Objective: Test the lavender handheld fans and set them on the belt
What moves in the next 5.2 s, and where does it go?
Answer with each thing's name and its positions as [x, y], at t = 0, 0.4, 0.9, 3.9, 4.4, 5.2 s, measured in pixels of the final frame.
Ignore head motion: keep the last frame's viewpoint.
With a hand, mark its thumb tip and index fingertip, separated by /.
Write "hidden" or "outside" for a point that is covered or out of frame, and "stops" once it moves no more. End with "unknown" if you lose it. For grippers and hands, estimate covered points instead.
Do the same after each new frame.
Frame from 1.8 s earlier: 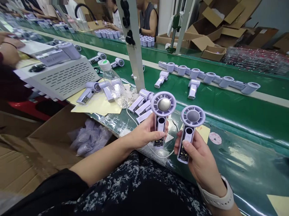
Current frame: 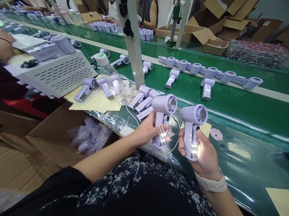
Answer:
lavender handheld fan: [162, 119] [173, 123] [173, 122] [165, 124] hidden hidden
lavender handheld fan: [192, 130] [201, 134] [201, 137] hidden [262, 147] [270, 157]
lavender handheld fan: [207, 88] [207, 88] [207, 88] [207, 88] [207, 88] [170, 98]
lavender handheld fan: [172, 78] [172, 78] [172, 78] [172, 78] [172, 78] [197, 76]
left hand: [170, 124]/[165, 116] [167, 129]/[169, 118] [172, 124]/[178, 126] [163, 119]/[153, 69] [163, 110]/[165, 101] [160, 110]/[160, 102]
right hand: [196, 128]/[184, 131] [209, 134]/[194, 127] [209, 128]/[191, 134] [245, 137]/[247, 120] [247, 149]/[264, 138] [192, 92]/[194, 95]

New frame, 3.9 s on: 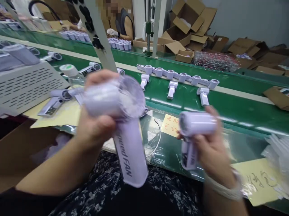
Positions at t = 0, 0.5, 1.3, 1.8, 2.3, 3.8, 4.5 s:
lavender handheld fan: [194, 137] [217, 134] [223, 140] stops
lavender handheld fan: [204, 96] [204, 96] [158, 106] [132, 111] [127, 112] [123, 116] [122, 125]
lavender handheld fan: [172, 89] [172, 89] [163, 88] hidden hidden [44, 108] [94, 118]
white charging cable: [156, 144] [156, 144] [156, 144] [156, 144] [105, 181] [107, 177] [101, 125]
left hand: [110, 122]/[112, 81] [143, 116]/[143, 106] [140, 116]/[140, 108] [119, 107]/[134, 111] [78, 106]/[122, 112] [75, 113]/[121, 120] [71, 114]/[121, 129]
right hand: [202, 128]/[203, 115] [215, 138]/[225, 127] [168, 96]/[170, 98] [154, 113]/[158, 125] [135, 145]/[138, 149] [138, 136]/[137, 151] [162, 122]/[165, 113]

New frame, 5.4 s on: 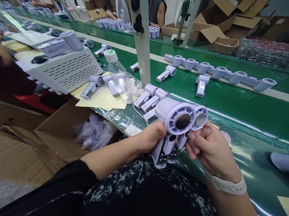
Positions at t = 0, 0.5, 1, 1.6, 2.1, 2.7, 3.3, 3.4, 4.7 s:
lavender handheld fan: [168, 129] [168, 130] [166, 129] [167, 130] [167, 128] [166, 132] [164, 129] [164, 129] [164, 115]
lavender handheld fan: [187, 129] [189, 129] [187, 129] [187, 130] [185, 125] [184, 128] [184, 132] [184, 133] [183, 116]
left hand: [153, 125]/[173, 141] [149, 125]/[173, 145] [150, 125]/[172, 143] [152, 126]/[172, 145] [154, 127]/[172, 141] [154, 129]/[170, 142] [146, 110]/[170, 137] [147, 108]/[170, 136] [150, 102]/[171, 124]
right hand: [185, 131]/[191, 128] [185, 132]/[193, 129] [183, 131]/[190, 127] [182, 132]/[191, 129] [186, 130]/[196, 122] [188, 128]/[191, 138] [194, 125]/[197, 135] [198, 124]/[201, 135] [246, 125]/[250, 136]

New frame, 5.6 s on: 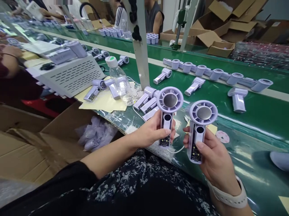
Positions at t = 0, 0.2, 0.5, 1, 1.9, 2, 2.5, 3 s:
lavender handheld fan: [168, 115] [166, 116] [168, 118] [166, 120] [167, 118] [167, 120] [180, 122] [178, 126]
lavender handheld fan: [200, 129] [193, 128] [194, 130] [195, 133] [194, 129] [196, 132] [203, 129] [208, 137]
left hand: [175, 132]/[171, 119] [174, 132]/[170, 120] [173, 134]/[173, 121] [174, 128]/[173, 120] [174, 122]/[168, 116] [170, 115]/[168, 116] [181, 133]/[179, 118] [180, 130]/[182, 122]
right hand: [195, 137]/[189, 127] [188, 134]/[184, 128] [190, 138]/[184, 129] [192, 136]/[186, 131] [196, 130]/[188, 130] [203, 128]/[187, 132] [210, 127]/[199, 127] [220, 131]/[203, 134]

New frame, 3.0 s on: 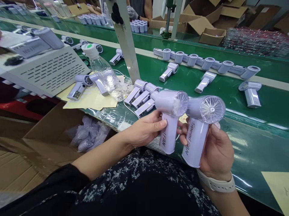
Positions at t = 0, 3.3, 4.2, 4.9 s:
lavender handheld fan: [251, 93] hidden [141, 105] [122, 99]
lavender handheld fan: [205, 81] [205, 81] hidden [134, 93]
lavender handheld fan: [169, 71] [169, 71] [169, 71] [166, 102]
left hand: [171, 123]/[174, 114] [161, 114]/[164, 112] [138, 99]/[151, 100] [115, 96]/[138, 99]

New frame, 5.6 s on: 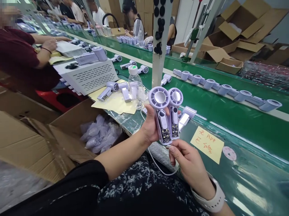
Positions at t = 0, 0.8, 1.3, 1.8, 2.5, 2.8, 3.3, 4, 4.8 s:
lavender handheld fan: [161, 114] [159, 117] [159, 117] [174, 115] [181, 126] [181, 127] [181, 126] [179, 127] [187, 136]
lavender handheld fan: [175, 112] [175, 115] [174, 114] [213, 134] [198, 137] [201, 139] [200, 140] [200, 141] [210, 148]
white charging cable: [167, 175] [165, 177] [169, 179] [175, 171] stops
left hand: [148, 100]/[167, 115] [143, 102]/[165, 119] [146, 109]/[169, 119] [176, 119]/[179, 117] [188, 141]/[183, 133] [188, 143]/[183, 131] [187, 139]/[182, 132] [187, 137]/[181, 130] [200, 152]/[193, 134]
right hand: [167, 146]/[168, 154] [174, 145]/[170, 158] [186, 144]/[181, 154] [210, 144]/[206, 136] [197, 146]/[193, 139] [200, 149]/[197, 140] [200, 145]/[195, 142] [200, 146]/[195, 143] [220, 144]/[208, 143]

